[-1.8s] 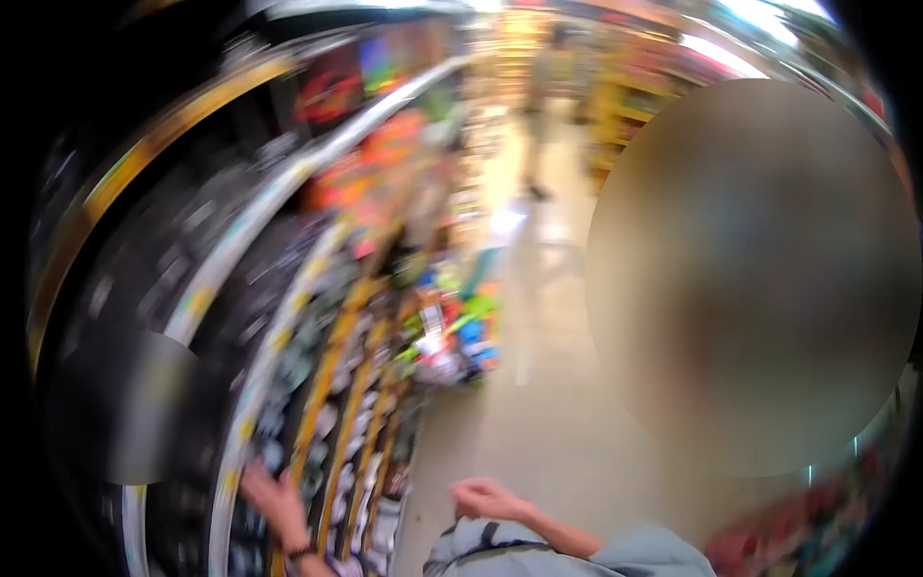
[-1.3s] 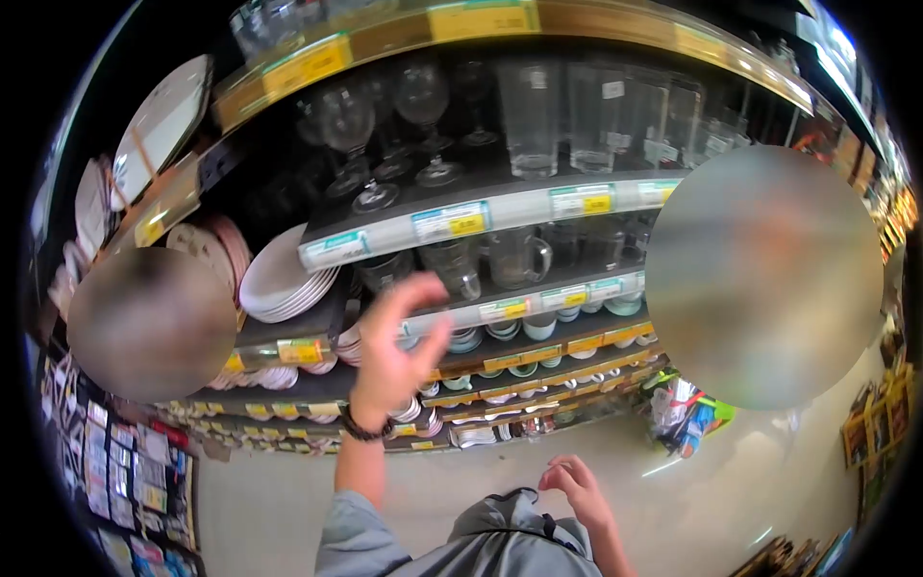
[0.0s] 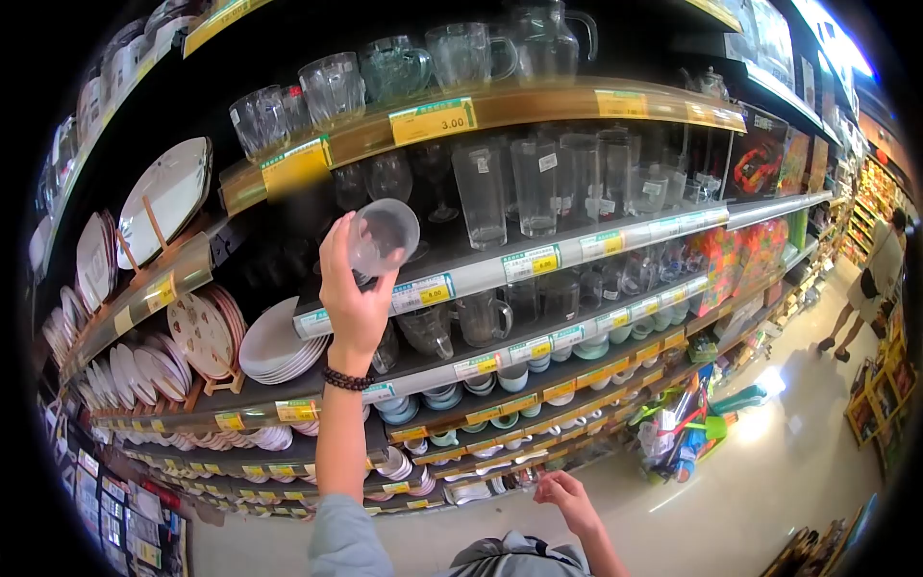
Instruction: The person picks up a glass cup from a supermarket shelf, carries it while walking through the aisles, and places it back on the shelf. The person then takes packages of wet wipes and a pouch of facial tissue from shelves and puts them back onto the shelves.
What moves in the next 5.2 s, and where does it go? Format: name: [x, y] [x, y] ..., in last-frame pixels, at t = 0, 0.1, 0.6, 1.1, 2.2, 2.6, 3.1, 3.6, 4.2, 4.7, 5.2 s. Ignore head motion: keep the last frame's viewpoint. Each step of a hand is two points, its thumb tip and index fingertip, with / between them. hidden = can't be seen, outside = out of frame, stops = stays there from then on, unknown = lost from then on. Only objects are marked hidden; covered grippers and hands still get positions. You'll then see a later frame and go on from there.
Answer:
clear stemmed wine glass: [381, 239] [392, 253] [605, 479] [697, 557] [839, 447] [861, 402] [871, 374] [894, 341] [885, 325] [880, 289] [874, 261]
left hand: [393, 259]/[349, 217] [404, 264]/[358, 226] [616, 480]/[615, 447] outside/[712, 539] [843, 451]/[856, 432] [863, 407]/[871, 392] [854, 354]/[854, 347] [853, 315]/[853, 311] [846, 312]/[842, 313] unknown
right hand: [547, 480]/[541, 483] [548, 481]/[541, 484] [626, 466]/[607, 440] [711, 546]/[706, 540] [840, 447]/[837, 441] [859, 404]/[857, 398] [877, 377]/[872, 369] [899, 344]/[896, 340] [888, 329]/[886, 324] unknown

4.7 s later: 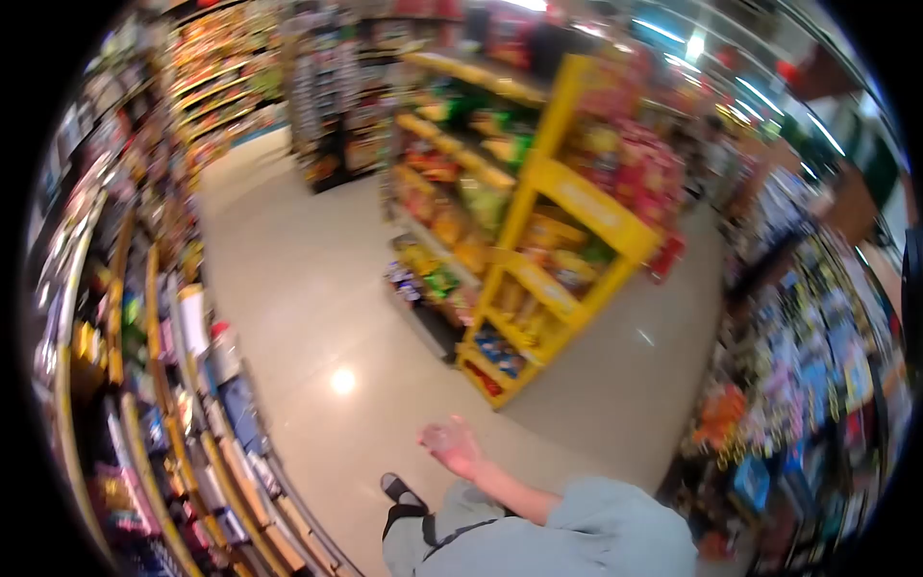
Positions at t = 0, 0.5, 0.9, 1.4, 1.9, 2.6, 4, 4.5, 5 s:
clear stemmed wine glass: [454, 443] [281, 323] [241, 235] [227, 185] [240, 154] [221, 101] hidden [301, 58] [322, 51]

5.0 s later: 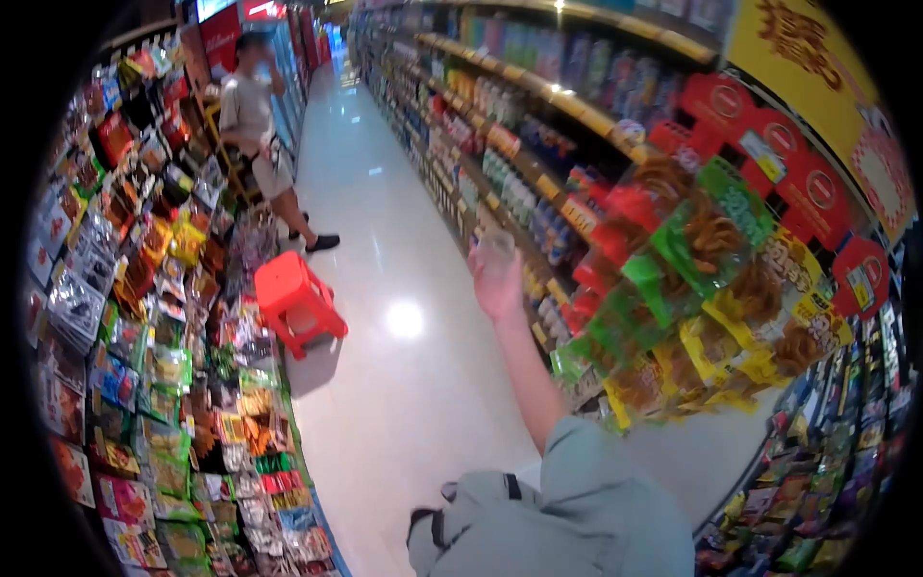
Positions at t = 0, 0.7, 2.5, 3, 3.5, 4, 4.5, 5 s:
clear stemmed wine glass: [495, 252] [347, 242] hidden [350, 93] [328, 154] [292, 196] [232, 246] [227, 241]
left hand: outside/[376, 576] [266, 461]/[275, 462] unknown
right hand: [512, 244]/[493, 239] [359, 232]/[342, 238] unknown

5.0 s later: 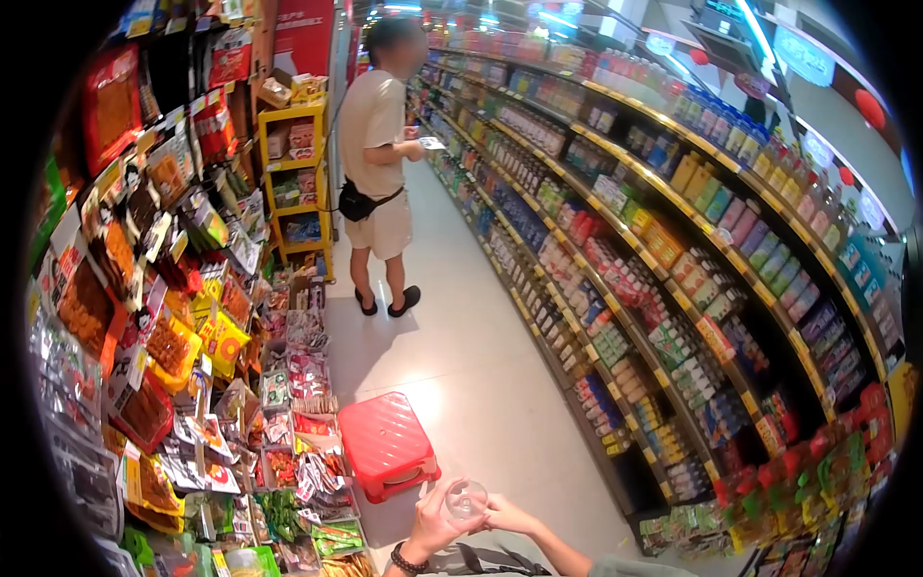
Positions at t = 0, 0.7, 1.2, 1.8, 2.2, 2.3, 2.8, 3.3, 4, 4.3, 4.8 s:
clear stemmed wine glass: [464, 501] [582, 546] outside outside hidden hidden hidden hidden [815, 561] [823, 539] [837, 491]
left hand: [486, 514]/[463, 479] [588, 574]/[608, 529] outside outside [623, 572]/[619, 573] [651, 574]/[648, 573] outside unknown
right hand: [470, 512]/[461, 509] [557, 549]/[564, 533] outside outside unknown

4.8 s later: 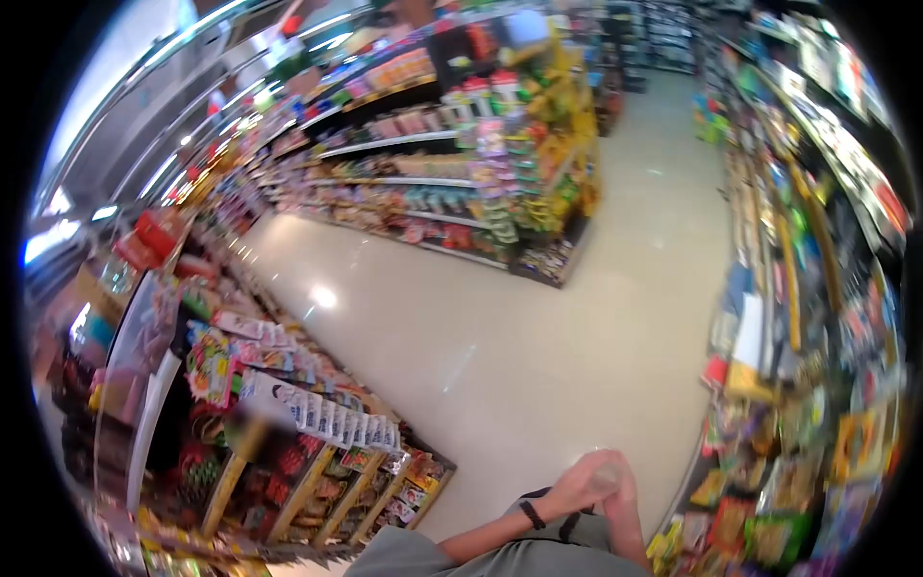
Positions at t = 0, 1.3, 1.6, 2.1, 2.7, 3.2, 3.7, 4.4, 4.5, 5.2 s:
clear stemmed wine glass: [603, 473] [732, 183] [716, 129] [700, 99] [691, 93] [688, 80] [676, 69] [673, 56] [672, 54] [676, 48]
left hand: [610, 490]/[610, 455] [627, 269]/[622, 273] [649, 219]/[645, 222] [651, 193]/[651, 197] [657, 111]/[657, 114] [651, 129]/[653, 132] [660, 76]/[659, 75] [667, 57]/[666, 55] [668, 53]/[667, 51] [672, 45]/[672, 43]
right hand: [621, 464]/[611, 451] [740, 180]/[731, 179] [720, 127]/[712, 128] [706, 95]/[699, 97] [696, 91]/[690, 90] [691, 78]/[686, 77] [679, 69]/[675, 67] [675, 56]/[671, 55] stops

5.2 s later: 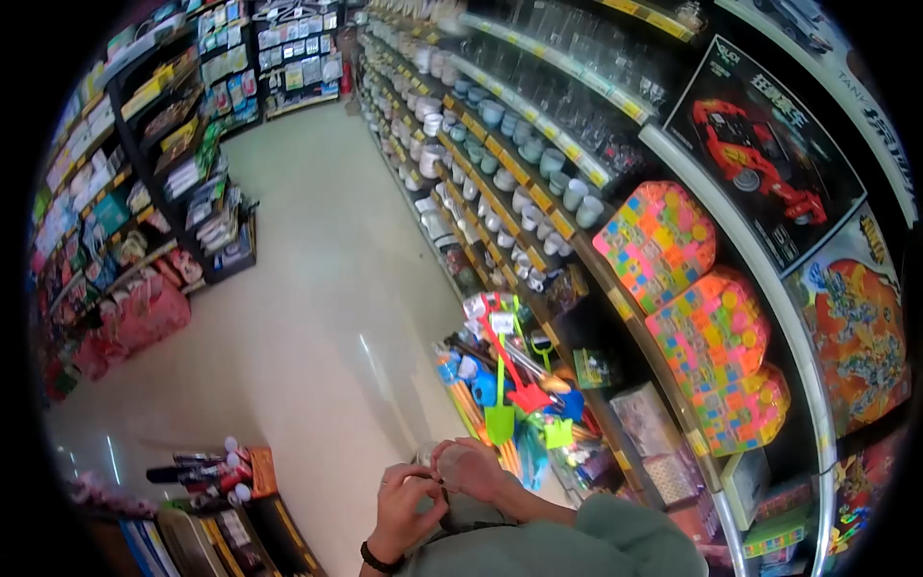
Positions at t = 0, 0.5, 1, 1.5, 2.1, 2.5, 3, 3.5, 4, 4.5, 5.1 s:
clear stemmed wine glass: [459, 466] [423, 267] [408, 142] [404, 95] [430, 8] outside outside outside outside outside outside
left hand: [441, 496]/[438, 485] [401, 288]/[399, 263] [395, 152]/[393, 136] [395, 102]/[400, 84] [428, 15]/outside outside outside outside outside outside [442, 27]/[446, 21]
right hand: [462, 439]/[437, 455] [429, 266]/[407, 274] [418, 152]/[401, 154] [419, 100]/[406, 102] [445, 43]/[445, 45] [463, 57]/[457, 59] [466, 67]/[460, 68] [459, 69]/[456, 68] [447, 74]/[445, 73] [432, 83]/[428, 82] [376, 126]/[377, 124]

